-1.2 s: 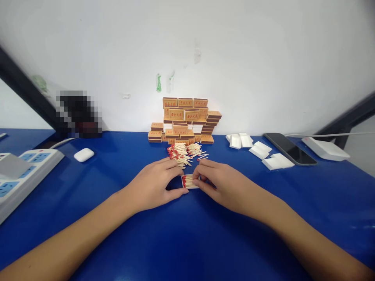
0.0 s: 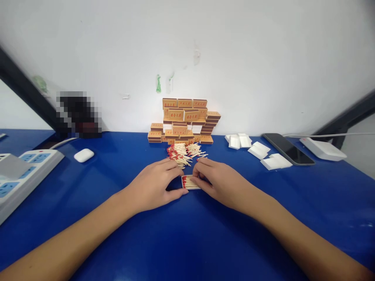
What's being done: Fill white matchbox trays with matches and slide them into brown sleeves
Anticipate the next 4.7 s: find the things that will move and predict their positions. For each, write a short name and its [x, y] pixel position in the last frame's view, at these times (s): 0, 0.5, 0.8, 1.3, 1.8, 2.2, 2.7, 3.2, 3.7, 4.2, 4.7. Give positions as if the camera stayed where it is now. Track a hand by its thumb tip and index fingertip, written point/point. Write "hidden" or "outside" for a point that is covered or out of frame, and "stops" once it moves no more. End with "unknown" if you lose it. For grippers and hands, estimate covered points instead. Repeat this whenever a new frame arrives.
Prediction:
white matchbox tray: [190, 183] [190, 183] [190, 183] [189, 181] [192, 179] [192, 168] [192, 166] [192, 166] [191, 165] [193, 165] [195, 165]
brown matchbox sleeve: hidden hidden hidden hidden [146, 181] [161, 166] [170, 164] [171, 164] [172, 163] [174, 162] [175, 163]
left hand: [187, 190]/[182, 180] [187, 190]/[182, 181] [188, 189]/[183, 180] [186, 189]/[183, 178] [145, 180]/[136, 159] [157, 178]/[155, 170] [167, 172]/[171, 161] [168, 173]/[172, 161] [170, 170]/[172, 158] [170, 168]/[172, 155] [171, 169]/[174, 155]
right hand: [193, 177]/[197, 181] [195, 176]/[197, 180] [202, 165]/[204, 168] [198, 189]/[197, 178] [199, 186]/[202, 179] [198, 176]/[199, 166] [197, 176]/[198, 163] [197, 178]/[199, 165] [196, 176]/[196, 165] [199, 175]/[197, 165] [200, 175]/[197, 164]

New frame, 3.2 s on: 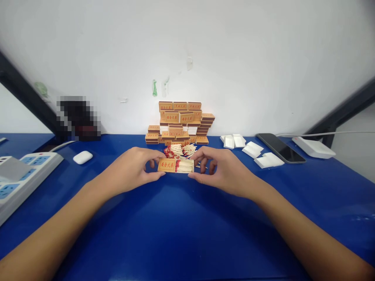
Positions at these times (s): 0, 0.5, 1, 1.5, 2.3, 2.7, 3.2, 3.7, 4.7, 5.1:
white matchbox tray: [185, 165] [184, 165] [186, 165] [187, 164] [192, 162] hidden hidden hidden hidden hidden
brown matchbox sleeve: [167, 165] [167, 163] [169, 163] [170, 163] [177, 161] [186, 164] [184, 172] [143, 133] [151, 131] [151, 131]
left hand: [164, 173]/[168, 162] [166, 171]/[167, 159] [166, 168]/[168, 156] [166, 169]/[169, 156] [176, 171]/[176, 153] [187, 177]/[185, 157] [188, 180]/[184, 161] [144, 138]/[143, 134] [151, 147]/[147, 136] [160, 157]/[160, 150]
right hand: [191, 177]/[193, 165] [189, 175]/[190, 165] [193, 175]/[191, 165] [193, 174]/[191, 164] [191, 157]/[192, 158] [201, 154]/[186, 149] [200, 159]/[189, 141] [205, 144]/[196, 141] [227, 137]/[227, 141] [238, 135]/[243, 139]

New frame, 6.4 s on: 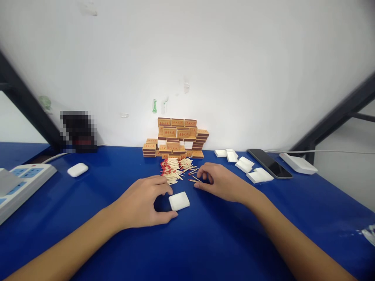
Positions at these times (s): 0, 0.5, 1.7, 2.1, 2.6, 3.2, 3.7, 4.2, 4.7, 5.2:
small bunch of red-tipped matches: [194, 180] [188, 183] [180, 200] [180, 200] [180, 200] [180, 200] hidden hidden hidden hidden
small bunch of red-tipped matches: hidden [192, 171] [193, 172] [193, 180] [194, 183] [194, 182] [180, 196] hidden hidden hidden
left hand: [174, 213]/[172, 198] [175, 209]/[173, 198] stops
right hand: [196, 183]/[200, 182] [195, 182]/[196, 187] [196, 173]/[196, 170] [197, 178]/[200, 182] [199, 181]/[200, 186] [200, 186]/[203, 191] [188, 196]/[190, 200] [185, 204]/[187, 206] [185, 200]/[187, 204] [188, 178]/[197, 180]

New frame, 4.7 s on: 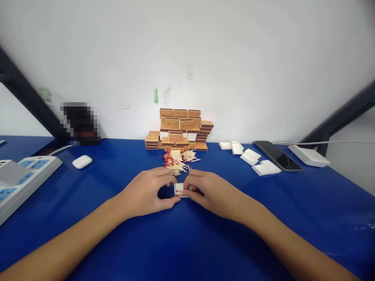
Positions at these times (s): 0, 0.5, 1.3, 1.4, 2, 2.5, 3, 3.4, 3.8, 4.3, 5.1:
small bunch of red-tipped matches: [189, 168] [190, 171] [188, 175] [185, 188] [184, 191] hidden hidden hidden hidden hidden hidden
small bunch of red-tipped matches: hidden hidden hidden hidden hidden hidden hidden [196, 161] [196, 167] [182, 189] [181, 191]
right hand: [188, 191]/[190, 195] [191, 169]/[200, 172] [194, 174]/[196, 178] [188, 181]/[190, 185] [194, 188]/[198, 193] [185, 189]/[185, 194] [193, 177]/[193, 180] [199, 161]/[199, 163] [201, 167]/[203, 173] [191, 190]/[190, 193] [183, 190]/[185, 193]

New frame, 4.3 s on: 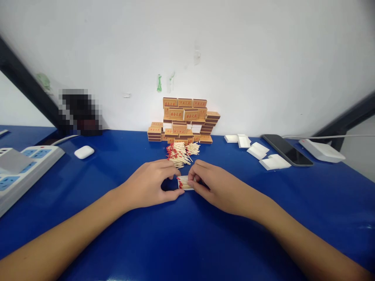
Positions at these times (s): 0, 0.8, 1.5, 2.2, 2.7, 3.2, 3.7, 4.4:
white matchbox tray: [186, 183] [185, 185] [185, 185] [188, 184] [188, 186] [191, 191] [188, 188] [187, 185]
small bunch of red-tipped matches: hidden hidden hidden hidden hidden [179, 161] [190, 159] [186, 184]
left hand: [182, 190]/[179, 182] [183, 191]/[179, 185] [183, 191]/[178, 185] [183, 192]/[178, 186] [183, 193]/[179, 185] [184, 200]/[182, 190] [182, 196]/[180, 187] [182, 193]/[176, 187]
right hand: [194, 182]/[193, 185] [186, 183]/[188, 186] [189, 183]/[191, 188] [191, 182]/[190, 184] [191, 180]/[192, 182] [182, 163]/[187, 163] [195, 162]/[198, 166] [190, 183]/[192, 187]

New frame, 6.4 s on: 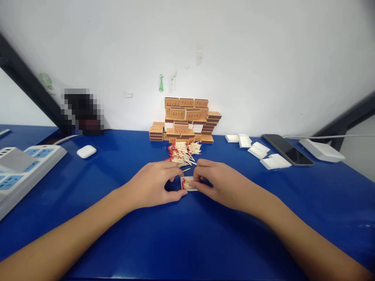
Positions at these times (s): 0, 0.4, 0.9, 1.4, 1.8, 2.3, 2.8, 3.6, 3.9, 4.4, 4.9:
white matchbox tray: [189, 183] [192, 189] [190, 184] [194, 190] [190, 186] [189, 185] [186, 184] [186, 185] stops
single red-tipped match: [186, 169] [185, 172] [188, 180] hidden hidden hidden hidden hidden hidden hidden hidden
small bunch of red-tipped matches: hidden hidden hidden [188, 161] [192, 160] [186, 182] [182, 182] [182, 182] stops
left hand: [185, 190]/[183, 182] [187, 196]/[184, 186] [184, 192]/[182, 183] [187, 198]/[185, 187] [185, 193]/[182, 184] [184, 192]/[181, 182] [184, 191]/[175, 185] [184, 191]/[174, 186] [183, 191]/[173, 185] [184, 193]/[180, 183] [183, 192]/[180, 183]
right hand: [193, 182]/[199, 187] [191, 172]/[190, 173] [196, 175]/[200, 181] [193, 164]/[195, 166] [197, 162]/[202, 169] [195, 180]/[199, 185] [185, 181]/[187, 186] [191, 182]/[193, 186] [189, 179]/[193, 185] [197, 176]/[199, 181] [195, 179]/[194, 182]

